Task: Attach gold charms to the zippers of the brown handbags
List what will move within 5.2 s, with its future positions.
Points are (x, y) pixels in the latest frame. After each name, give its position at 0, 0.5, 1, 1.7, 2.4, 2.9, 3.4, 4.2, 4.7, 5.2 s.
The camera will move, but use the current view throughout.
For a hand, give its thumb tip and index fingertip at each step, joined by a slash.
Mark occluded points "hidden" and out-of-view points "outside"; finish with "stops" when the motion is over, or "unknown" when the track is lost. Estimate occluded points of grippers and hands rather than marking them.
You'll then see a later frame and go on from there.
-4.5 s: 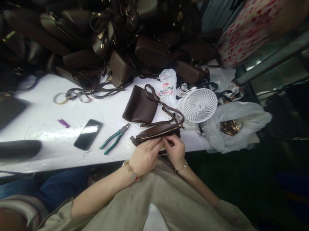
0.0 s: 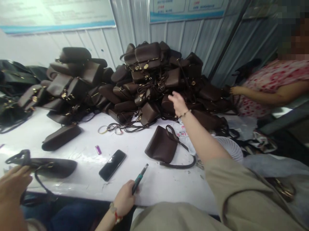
brown handbag: (162, 145) (164, 143) (162, 167) (164, 175) (166, 174) (167, 172) (168, 173) (172, 173) stops
gold charm: hidden hidden hidden hidden (290, 191) (193, 206) (198, 207) (187, 191) (192, 208) (188, 195)
left hand: (130, 199)/(138, 192) (159, 142)/(155, 136) (149, 187)/(150, 186) (169, 189)/(169, 182) (172, 190)/(170, 180) (172, 187)/(170, 177) (172, 189)/(171, 178) (180, 197)/(178, 179) (180, 195)/(178, 178) (182, 199)/(180, 180)
right hand: (171, 92)/(171, 92) (167, 149)/(166, 145) (180, 160)/(171, 159) (191, 186)/(189, 176) (287, 187)/(293, 192) (199, 197)/(195, 189) (195, 206)/(189, 186) (187, 184)/(185, 183) (189, 194)/(182, 184) (187, 183)/(183, 181)

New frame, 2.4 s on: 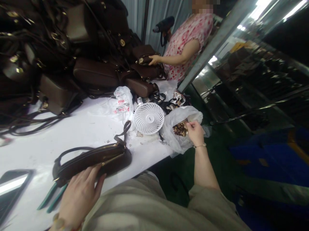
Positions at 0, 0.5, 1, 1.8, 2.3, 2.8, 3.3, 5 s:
brown handbag: (94, 163) (98, 159) (100, 159) (106, 156) (105, 156) (106, 157) (110, 158) (110, 156)
green-handled pliers: (53, 196) (53, 196) (53, 196) (53, 196) (53, 196) (53, 196) (53, 196) (69, 203)
gold charm: (187, 126) (132, 171) (131, 173) (119, 167) (126, 177) (120, 170) hidden (117, 161)
left hand: (104, 175)/(101, 166) (104, 172)/(102, 163) (105, 173)/(103, 163) (114, 175)/(110, 160) (114, 174)/(110, 160) (116, 176)/(112, 160) (117, 181)/(114, 161) outside/(75, 214)
right hand: (186, 124)/(188, 126) (137, 160)/(133, 157) (129, 173)/(122, 160) (117, 161)/(118, 160) (121, 168)/(117, 162) (117, 160)/(115, 159) (113, 161)/(114, 163) (116, 165)/(116, 165)

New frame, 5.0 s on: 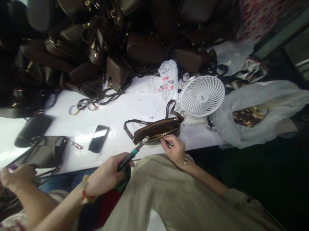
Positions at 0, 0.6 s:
green-handled pliers: (131, 155) (143, 147)
left hand: (121, 172)/(136, 164) (132, 159)/(148, 152)

